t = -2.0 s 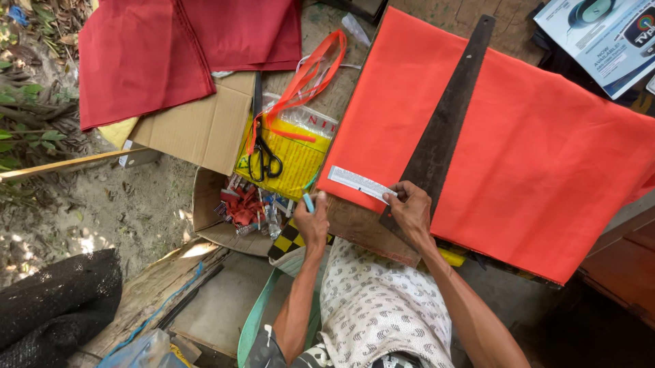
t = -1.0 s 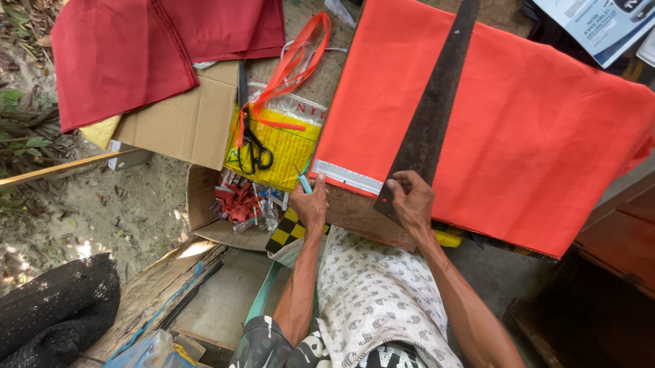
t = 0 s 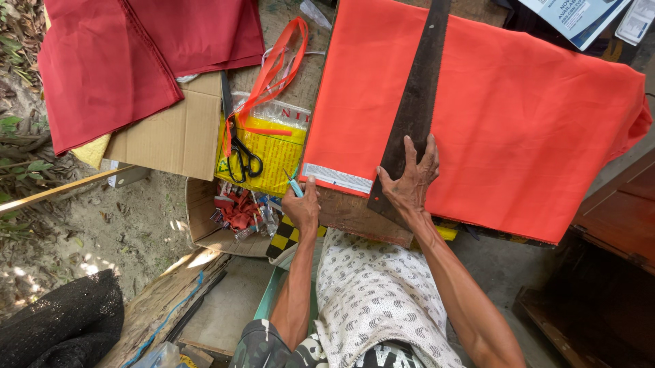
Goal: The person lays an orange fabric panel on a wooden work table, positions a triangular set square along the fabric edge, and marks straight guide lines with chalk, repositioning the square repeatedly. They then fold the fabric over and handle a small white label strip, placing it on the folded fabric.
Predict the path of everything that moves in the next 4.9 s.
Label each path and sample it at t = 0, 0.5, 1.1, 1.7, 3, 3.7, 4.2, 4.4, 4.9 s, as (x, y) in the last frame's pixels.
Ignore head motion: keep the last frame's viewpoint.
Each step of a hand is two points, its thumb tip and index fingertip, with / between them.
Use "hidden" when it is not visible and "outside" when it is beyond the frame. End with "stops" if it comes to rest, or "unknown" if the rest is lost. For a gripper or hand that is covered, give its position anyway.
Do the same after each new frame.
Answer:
small white ruler: (338, 178) (337, 179) outside outside stops
light blue utility knife: (296, 187) (296, 187) (291, 184) (388, 89) (281, 4) outside (272, 1) (278, 0) (282, 6)
left hand: (311, 176)/(312, 190) (312, 176)/(313, 190) (297, 177)/(307, 191) (390, 95)/(394, 86) (278, 3)/(278, 2) outside (276, 8)/(276, 4) (277, 9)/(277, 2) (280, 15)/(280, 2)
right hand: (378, 171)/(406, 139) (360, 192)/(364, 177) (427, 38)/(426, 38) (410, 124)/(432, 51) (421, 129)/(443, 61) (410, 94)/(428, 41) (336, 21)/(341, 2) stops

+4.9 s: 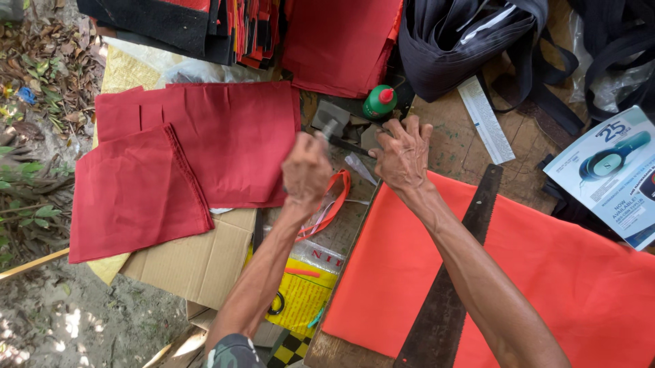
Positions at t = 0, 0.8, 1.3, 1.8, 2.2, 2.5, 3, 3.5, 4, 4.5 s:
light blue utility knife: (322, 137) (329, 146) (318, 127) (325, 201) (425, 220) (444, 190) (442, 187) (441, 189) stops
left hand: (319, 145)/(321, 134) (320, 134)/(324, 146) (317, 141)/(316, 137) (323, 184)/(331, 184) (425, 226)/(425, 218) (447, 193)/(446, 185) (443, 188)/(442, 181) (443, 190)/(441, 194) (443, 192)/(439, 196) (440, 195)/(437, 200)
right hand: (373, 154)/(379, 139) (373, 152)/(379, 138) (373, 152)/(378, 139) (381, 155)/(387, 137) (442, 255)/(471, 203) (432, 260)/(458, 194) (430, 260)/(456, 192) stops

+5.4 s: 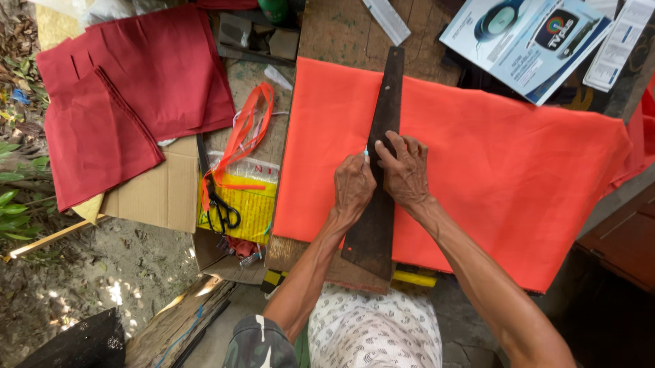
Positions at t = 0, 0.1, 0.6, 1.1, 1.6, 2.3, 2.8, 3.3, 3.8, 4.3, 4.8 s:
light blue utility knife: (365, 154) (365, 154) (366, 154) (357, 191) (358, 187) (353, 215) (346, 248) (325, 221) (371, 61) (363, 63) (324, 81)
left hand: (365, 158)/(367, 158) (365, 157)/(367, 158) (364, 157)/(365, 163) (356, 193)/(357, 193) (357, 191)/(358, 189) (352, 219)/(353, 216) (346, 250)/(349, 249) (330, 224)/(326, 222) (357, 72)/(362, 65) (352, 70)/(362, 60) (331, 88)/(322, 83)
right hand: (380, 163)/(378, 137) (378, 178)/(379, 143) (372, 203)/(379, 141) (373, 199)/(381, 137) (371, 225)/(374, 165) (368, 226)/(359, 172) (367, 227)/(363, 168) (367, 221)/(365, 168) (376, 203)/(381, 148) stops

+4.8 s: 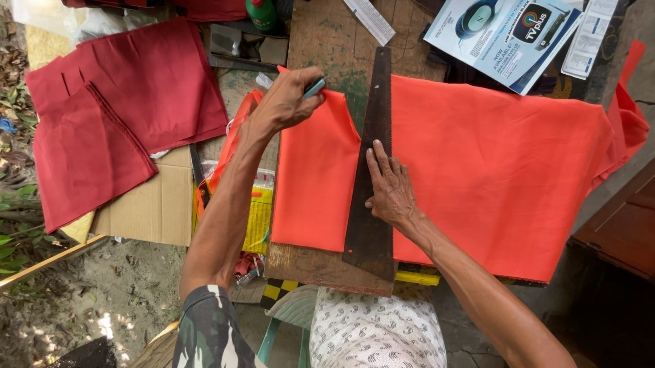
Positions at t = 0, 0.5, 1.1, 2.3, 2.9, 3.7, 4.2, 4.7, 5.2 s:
light blue utility knife: (314, 89) (349, 160) (355, 158) (356, 156) (352, 193) (350, 229) (344, 258) (287, 223) (349, 64)
narrow folded orange fabric piece: (316, 167) (316, 153) (316, 153) (316, 153) (316, 153) (316, 153) (316, 153) (316, 153) (323, 153)
left hand: (321, 95)/(312, 91) (350, 163)/(352, 156) (355, 160)/(356, 155) (356, 161)/(358, 165) (353, 199)/(352, 195) (350, 231)/(351, 227) (343, 267)/(345, 260) (297, 217)/(302, 224) (335, 79)/(348, 60)
right hand: (372, 206)/(371, 151) (367, 207)/(368, 150) (368, 210)/(368, 151) (370, 207)/(368, 148) (368, 207)/(367, 149) (369, 215)/(357, 156) (368, 210)/(356, 151) (367, 212)/(372, 144) (368, 220)/(372, 153)

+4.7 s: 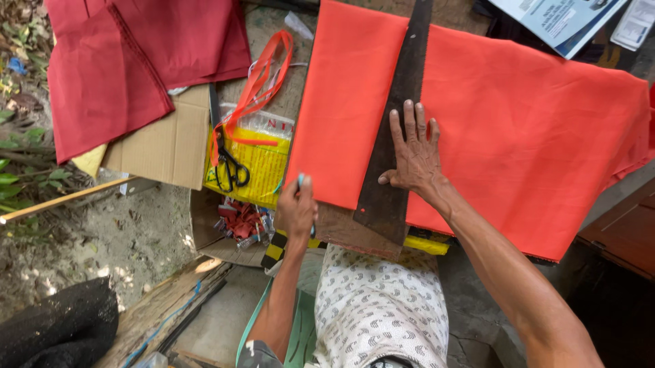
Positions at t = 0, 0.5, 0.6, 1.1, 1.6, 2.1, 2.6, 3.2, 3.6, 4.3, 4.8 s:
light blue utility knife: (301, 183) (384, 21) (372, 26) (339, 15) (366, 169) (364, 166) (365, 164) (346, 209) (359, 199) (361, 188) (359, 196)
left hand: (312, 178)/(315, 187) (367, 37)/(383, 17) (358, 34)/(375, 19) (341, 28)/(338, 9) (368, 174)/(369, 167) (366, 169)/(367, 162) (365, 170)/(366, 169) (346, 212)/(347, 201) (358, 205)/(360, 195) (361, 191)/(362, 185) (359, 202)/(361, 198)
right hand: (381, 183)/(396, 111) (382, 191)/(395, 121) (381, 190)/(393, 119) (380, 189)/(373, 131) (377, 184)/(369, 129) (377, 184)/(368, 129) (378, 184)/(368, 130) (381, 176)/(364, 140) (373, 195)/(362, 162) (373, 196)/(362, 157) (371, 194)/(361, 155)

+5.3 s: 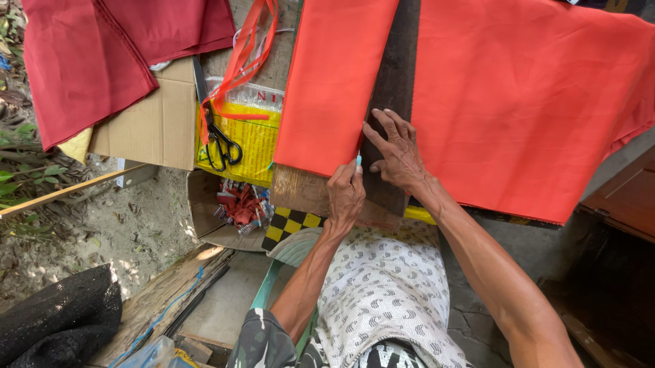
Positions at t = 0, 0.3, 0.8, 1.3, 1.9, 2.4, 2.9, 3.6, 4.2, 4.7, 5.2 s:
light blue utility knife: (358, 162) (358, 161) (358, 163) (349, 195) (349, 195) (346, 203) (308, 202) (301, 178) (304, 185) (258, 156) (302, 43)
narrow folded orange fabric piece: (332, 76) (332, 76) (332, 76) (332, 76) (332, 76) (332, 76) (336, 70) (337, 72) (342, 86) (346, 77) (410, 71)
left hand: (359, 166)/(360, 160) (358, 165)/(359, 160) (358, 169)/(359, 165) (348, 199)/(349, 197) (350, 201)/(351, 192) (345, 208)/(348, 205) (309, 182)/(314, 190) (292, 150)/(299, 153) (310, 164)/(310, 167) (277, 140)/(272, 150) (322, 48)/(314, 50)
right hand: (374, 169)/(363, 125) (372, 170)/(364, 129) (375, 170)/(360, 133) (370, 167)/(357, 132) (376, 166)/(352, 135) (375, 167)/(351, 131) (341, 156)/(354, 133) (339, 152)/(343, 136) (382, 2)/outside (430, 32)/(426, 7) (503, 80)/(527, 67)

